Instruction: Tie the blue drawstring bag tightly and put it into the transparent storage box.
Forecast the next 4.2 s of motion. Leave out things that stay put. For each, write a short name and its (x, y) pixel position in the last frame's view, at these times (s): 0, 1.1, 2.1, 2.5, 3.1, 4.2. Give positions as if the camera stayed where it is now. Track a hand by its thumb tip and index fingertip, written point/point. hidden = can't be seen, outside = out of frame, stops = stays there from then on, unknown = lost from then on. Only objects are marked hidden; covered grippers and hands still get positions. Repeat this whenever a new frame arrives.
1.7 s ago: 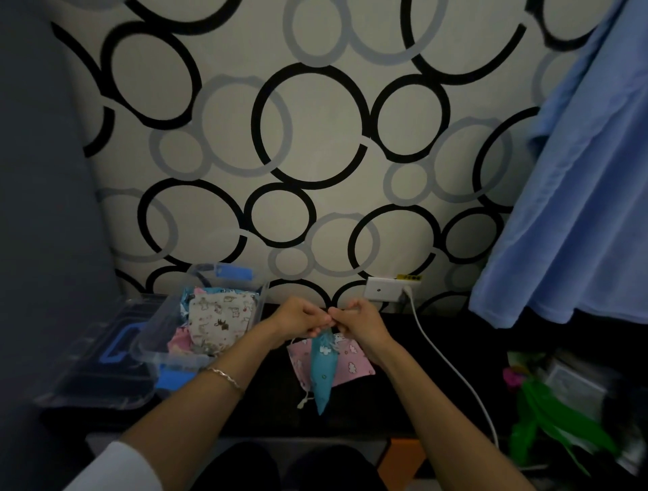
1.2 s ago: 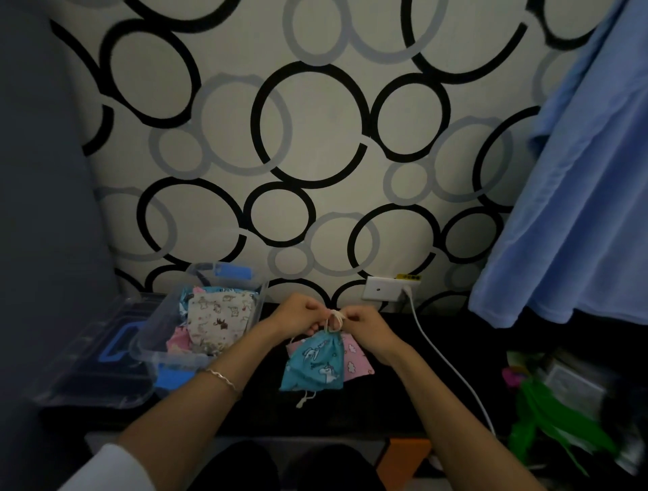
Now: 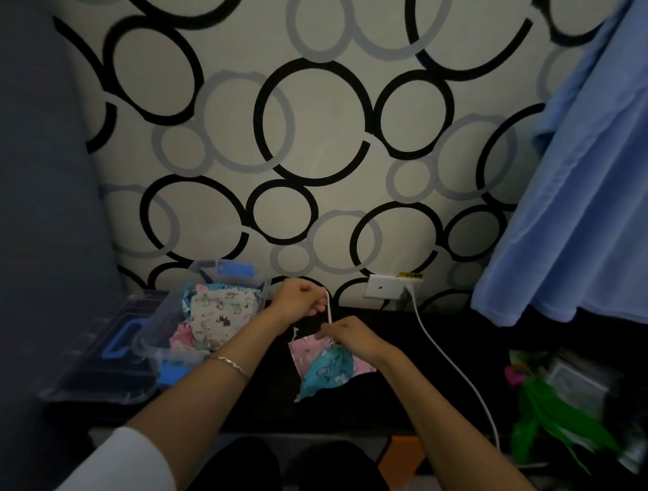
blue drawstring bag: (329, 370) (333, 378) (316, 384) (321, 370) (313, 362) (314, 356)
left hand: (322, 289)/(327, 296) (313, 337)/(319, 335) (334, 336)/(333, 344) (328, 332)/(327, 340) (327, 326)/(325, 331) (312, 318)/(318, 326)
right hand: (321, 327)/(315, 340) (331, 329)/(333, 339) (334, 343)/(330, 335) (330, 332)/(326, 341) (325, 328)/(330, 325) (336, 330)/(339, 335)

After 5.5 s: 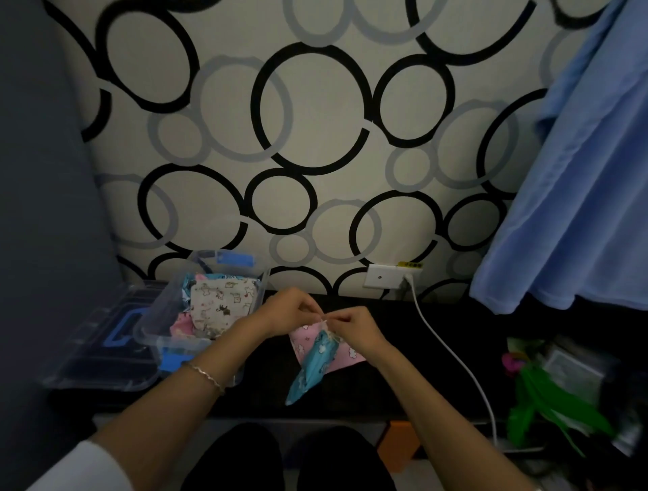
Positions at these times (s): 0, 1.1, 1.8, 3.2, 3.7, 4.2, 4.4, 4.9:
left hand: (321, 319)/(326, 319) (317, 321)/(316, 321) (322, 333)/(322, 333) (318, 329)/(312, 342) (319, 332)/(320, 335) (317, 326)/(313, 339) (316, 321)/(317, 333) (320, 321)/(322, 327)
right hand: (328, 325)/(321, 321) (326, 324)/(317, 329) (322, 332)/(322, 326) (321, 326)/(319, 326) (324, 329)/(320, 341) (320, 326)/(315, 331) (320, 320)/(316, 323) (322, 322)/(320, 322)

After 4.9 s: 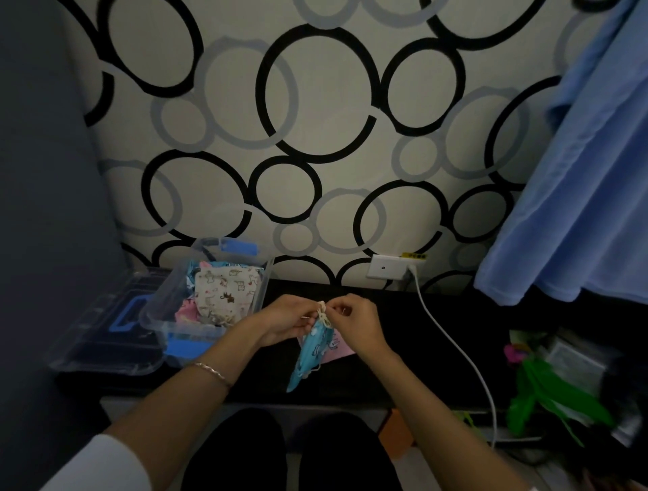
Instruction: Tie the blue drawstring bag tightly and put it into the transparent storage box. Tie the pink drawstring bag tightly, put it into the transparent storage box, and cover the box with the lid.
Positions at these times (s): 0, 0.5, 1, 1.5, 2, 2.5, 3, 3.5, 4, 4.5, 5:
blue drawstring bag: (313, 350) (314, 346) (328, 323) (225, 247) (219, 283) stops
pink drawstring bag: (338, 344) (338, 344) (338, 344) (338, 344) (338, 344) (330, 332) (333, 319) (352, 329) (351, 322) (331, 317) (331, 326)
left hand: (324, 309)/(326, 315) (309, 310)/(313, 314) (322, 300)/(327, 299) (224, 231)/(235, 242) (203, 306)/(221, 289) (276, 289)/(290, 280) (303, 320)/(310, 280) (297, 288)/(302, 298) (326, 300)/(322, 311) (274, 273)/(276, 285) (329, 267)/(330, 273)
right hand: (326, 311)/(325, 311) (340, 309)/(338, 316) (332, 298)/(329, 282) (235, 256)/(232, 245) (225, 315)/(229, 311) (296, 360)/(316, 353) (335, 297)/(335, 300) (377, 310)/(377, 324) (371, 301)/(368, 312) (400, 309)/(396, 317) (340, 293)/(328, 289)

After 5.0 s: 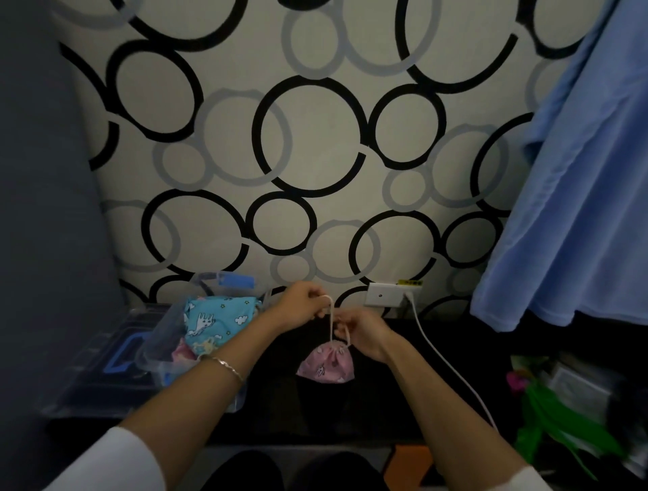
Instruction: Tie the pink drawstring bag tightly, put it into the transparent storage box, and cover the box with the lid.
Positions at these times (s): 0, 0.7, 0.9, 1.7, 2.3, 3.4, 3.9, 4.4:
pink drawstring bag: (328, 362) (325, 371) (330, 369) (331, 370) (332, 371) (327, 368) (328, 377) (328, 374)
left hand: (325, 299)/(326, 305) (333, 322)/(330, 330) (321, 329)/(326, 327) (336, 328)/(330, 341) (347, 327)/(342, 335) (334, 327)/(334, 334) (326, 318)/(333, 330) (321, 336)/(325, 342)
right hand: (337, 325)/(325, 321) (335, 308)/(328, 331) (343, 308)/(335, 320) (343, 338)/(328, 331) (341, 335)/(338, 337) (331, 331)/(326, 316) (336, 321)/(329, 321) (357, 318)/(360, 326)

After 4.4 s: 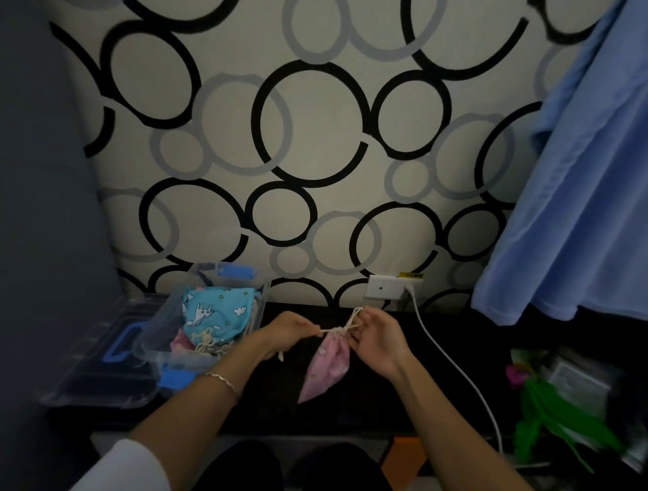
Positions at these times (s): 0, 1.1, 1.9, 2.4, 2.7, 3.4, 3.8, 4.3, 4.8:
left hand: (320, 328)/(324, 333) (335, 317)/(325, 313) (332, 335)/(332, 336) (330, 334)/(330, 342) (332, 330)/(333, 330) (327, 330)/(329, 339) (329, 330)/(331, 339) (318, 325)/(318, 328) (328, 327)/(330, 330)
right hand: (357, 310)/(360, 318) (330, 321)/(331, 339) (336, 325)/(332, 333) (333, 333)/(328, 334) (333, 330)/(331, 341) (327, 331)/(328, 329) (329, 332)/(329, 332) (346, 336)/(346, 344) (333, 329)/(340, 344)

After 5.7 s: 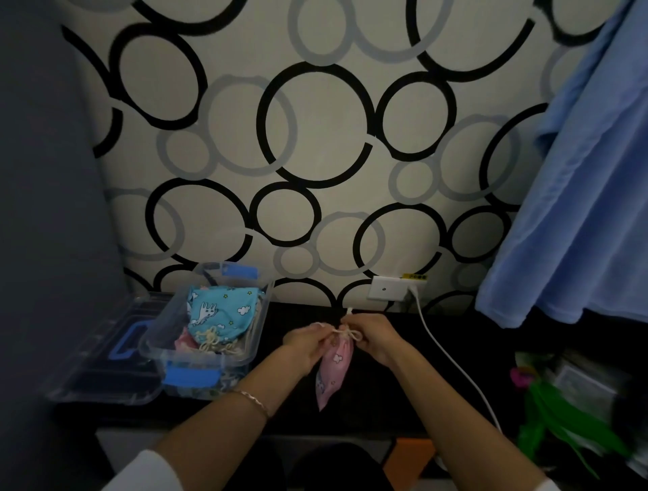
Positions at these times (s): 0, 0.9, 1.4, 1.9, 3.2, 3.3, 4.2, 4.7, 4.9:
pink drawstring bag: (334, 368) (337, 374) (342, 387) (342, 387) (336, 382) (336, 381) (341, 377) (304, 297) (267, 271)
left hand: (333, 333)/(333, 329) (339, 337)/(341, 333) (335, 339)/(337, 334) (338, 334)/(340, 337) (345, 331)/(343, 338) (344, 330)/(344, 337) (343, 355)/(339, 356) (289, 264)/(291, 291) (254, 242)/(265, 271)
right hand: (341, 325)/(338, 327) (337, 339)/(328, 324) (336, 337)/(340, 346) (340, 337)/(340, 337) (342, 335)/(347, 327) (341, 334)/(345, 330) (350, 322)/(346, 329) (309, 275)/(299, 276) (262, 257)/(255, 253)

